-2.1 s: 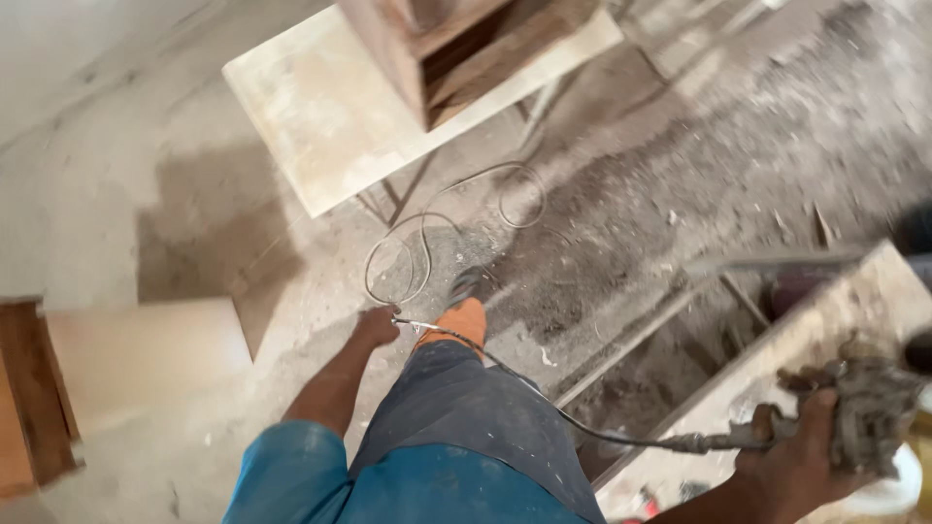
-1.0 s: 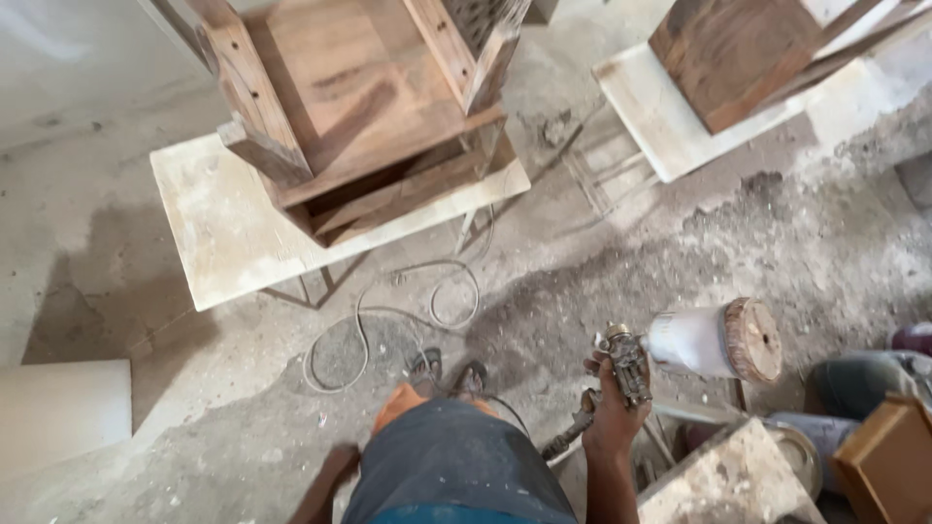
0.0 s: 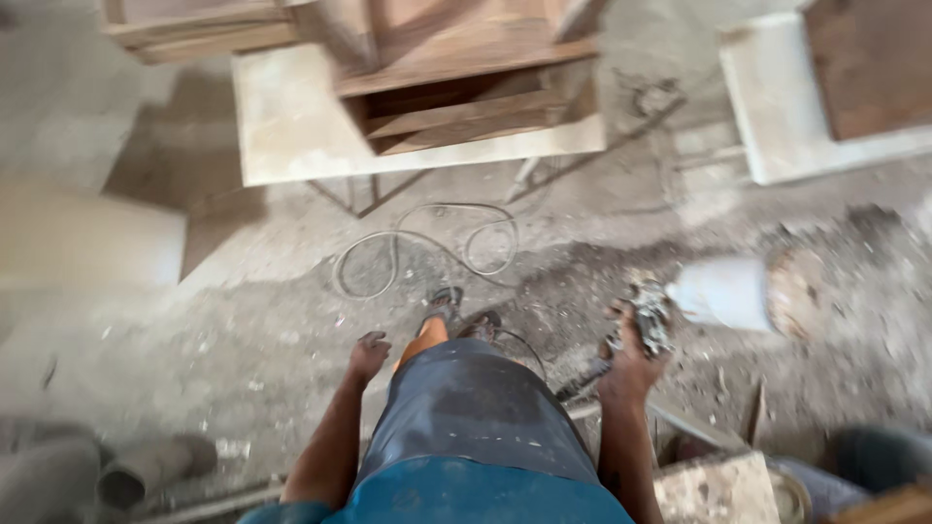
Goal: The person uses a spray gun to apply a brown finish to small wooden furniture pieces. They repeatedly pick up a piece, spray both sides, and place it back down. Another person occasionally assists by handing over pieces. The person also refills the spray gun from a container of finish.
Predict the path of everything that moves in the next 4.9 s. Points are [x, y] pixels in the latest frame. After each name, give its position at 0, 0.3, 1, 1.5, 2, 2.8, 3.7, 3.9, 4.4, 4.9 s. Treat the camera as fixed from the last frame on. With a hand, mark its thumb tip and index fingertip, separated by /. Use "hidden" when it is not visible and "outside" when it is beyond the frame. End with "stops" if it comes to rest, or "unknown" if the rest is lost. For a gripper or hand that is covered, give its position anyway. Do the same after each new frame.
spray gun with white cup: [687, 303] [683, 291] [566, 270] [506, 264] [527, 225] [394, 304] [362, 269] [344, 253] [364, 203] [337, 226]
wooden drawer with white front panel: [197, 22] [197, 22] [197, 22] [197, 22] [197, 22] [176, 19] [167, 59] [149, 67] [134, 67] [104, 93]
left hand: [398, 330]/[396, 316] [384, 354]/[382, 341] [295, 163]/[298, 120] [330, 137]/[366, 77] [211, 146]/[204, 137] [220, 94]/[223, 76] [196, 115]/[175, 104] [191, 140]/[172, 112] [190, 135]/[174, 105] [178, 191]/[108, 142]
right hand: [629, 311]/[649, 294] [622, 304]/[633, 289] [509, 272]/[529, 266] [449, 259]/[473, 248] [470, 224]/[497, 214] [352, 285]/[372, 284] [319, 263]/[332, 254] [300, 282]/[307, 277] [325, 228]/[331, 219] [306, 268]/[305, 260]

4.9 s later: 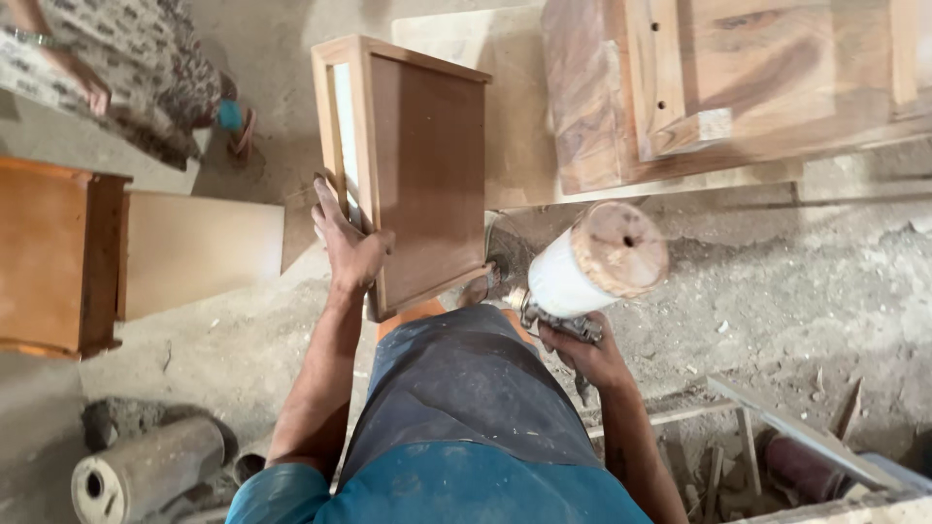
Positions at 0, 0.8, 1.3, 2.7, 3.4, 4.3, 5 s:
spray gun with white cup: [575, 284] [498, 290] [463, 328] [365, 286] [355, 290] [245, 308] [198, 329]
wooden drawer with white front panel: [408, 175] [324, 257] [306, 352] [271, 355] [216, 446] [108, 295] [133, 290]
left hand: [385, 234]/[312, 180] [333, 328]/[260, 260] [303, 394]/[265, 331] [276, 415]/[192, 384] [212, 494]/[137, 472] outside [24, 305]/outside
right hand: [543, 329]/[539, 319] [477, 344]/[474, 336] [435, 378]/[436, 357] [381, 339]/[365, 312] [370, 341]/[363, 324] [237, 359]/[247, 336] [192, 373]/[199, 368]

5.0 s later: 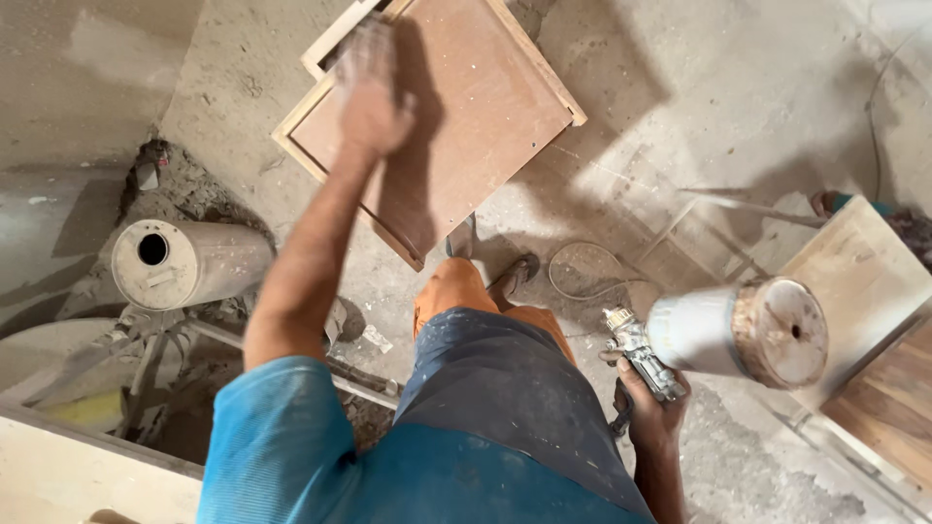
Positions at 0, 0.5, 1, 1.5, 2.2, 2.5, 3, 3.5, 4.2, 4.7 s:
spray gun with white cup: [681, 342] [703, 359] [699, 362] [691, 358] [682, 371] [655, 371] [812, 357] [695, 369] [717, 337] [831, 360]
left hand: [414, 85]/[384, 8] [522, 149]/[509, 78] [486, 105]/[471, 52] [481, 108]/[480, 64] [408, 143]/[398, 103] [358, 304]/[333, 287] [470, 417]/[464, 401] [425, 382]/[418, 368] [440, 394]/[432, 380] [445, 401]/[438, 384]
right hand: [621, 361]/[615, 353] [638, 380]/[636, 370] [636, 377]/[631, 369] [632, 374]/[625, 368] [625, 383]/[627, 373] [619, 406]/[622, 374] [759, 362]/[742, 370] [663, 411]/[661, 409] [677, 383]/[666, 368] [785, 370]/[792, 335]

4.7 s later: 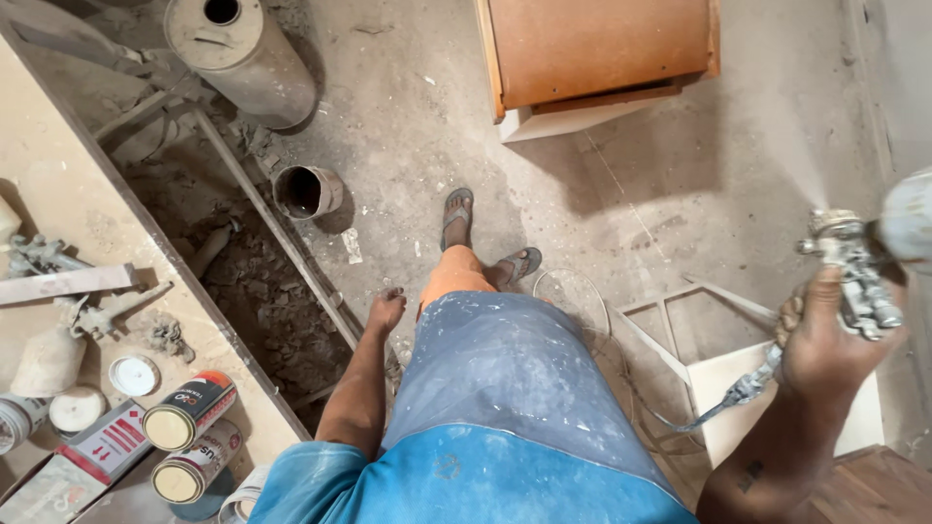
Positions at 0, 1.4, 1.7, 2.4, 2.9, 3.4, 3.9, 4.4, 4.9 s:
spray gun with white cup: [871, 259] [887, 119] [827, 95] [835, 35] [859, 13] [771, 40] outside outside outside
left hand: [413, 286]/[411, 274] [391, 233]/[391, 224] [381, 224]/[382, 217] [380, 215]/[381, 208] [382, 202]/[384, 196] [390, 192]/[393, 185] [474, 184]/[470, 176] [593, 193]/[588, 182] [589, 213]/[578, 200]
right hand: [823, 258]/[838, 240] [856, 133]/[839, 181] [771, 118]/[785, 111] [799, 52]/[781, 63] [809, 31]/[811, 43] [720, 82]/[715, 60] outside outside outside

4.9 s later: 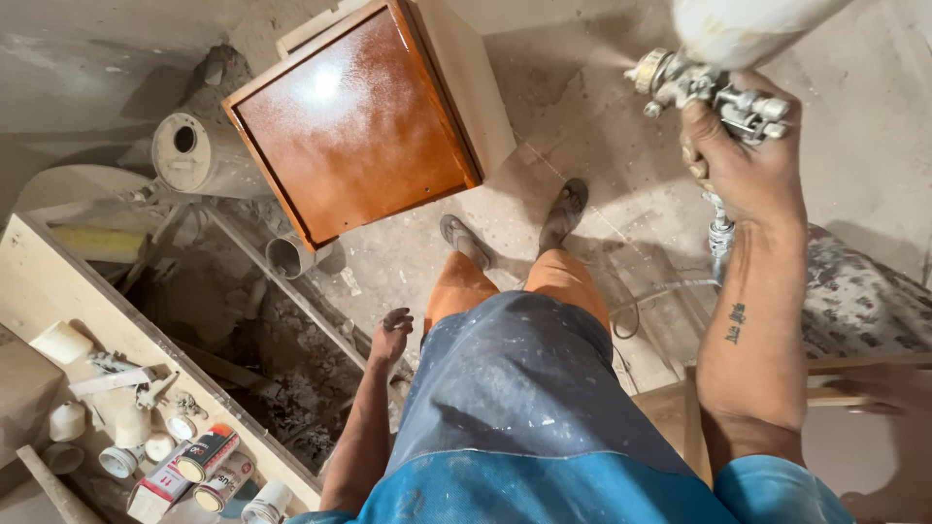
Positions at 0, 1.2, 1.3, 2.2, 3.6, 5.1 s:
spray gun with white cup: [725, 73] [418, 432] [396, 436] [227, 393] [131, 447] outside
left hand: [416, 309]/[418, 290] [287, 289]/[294, 279] [286, 287]/[295, 277] [190, 202]/[201, 198] [134, 136]/[158, 132] outside
right hand: [686, 96]/[681, 107] [384, 417]/[398, 403] [359, 420]/[367, 409] [195, 369]/[200, 368] [125, 398]/[141, 405] outside

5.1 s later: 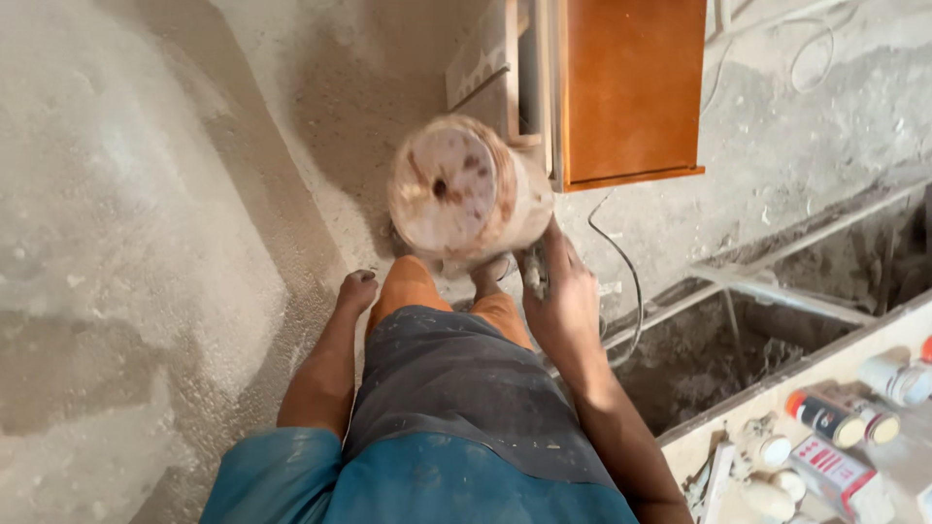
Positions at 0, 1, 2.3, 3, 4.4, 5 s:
spray gun with white cup: [495, 211] [515, 270] outside outside outside outside
left hand: [386, 268]/[382, 258] [405, 259]/[391, 255] [625, 269]/[615, 268] [827, 138]/[807, 132] outside outside
right hand: [527, 258]/[544, 212] [553, 315]/[571, 268] outside outside outside outside

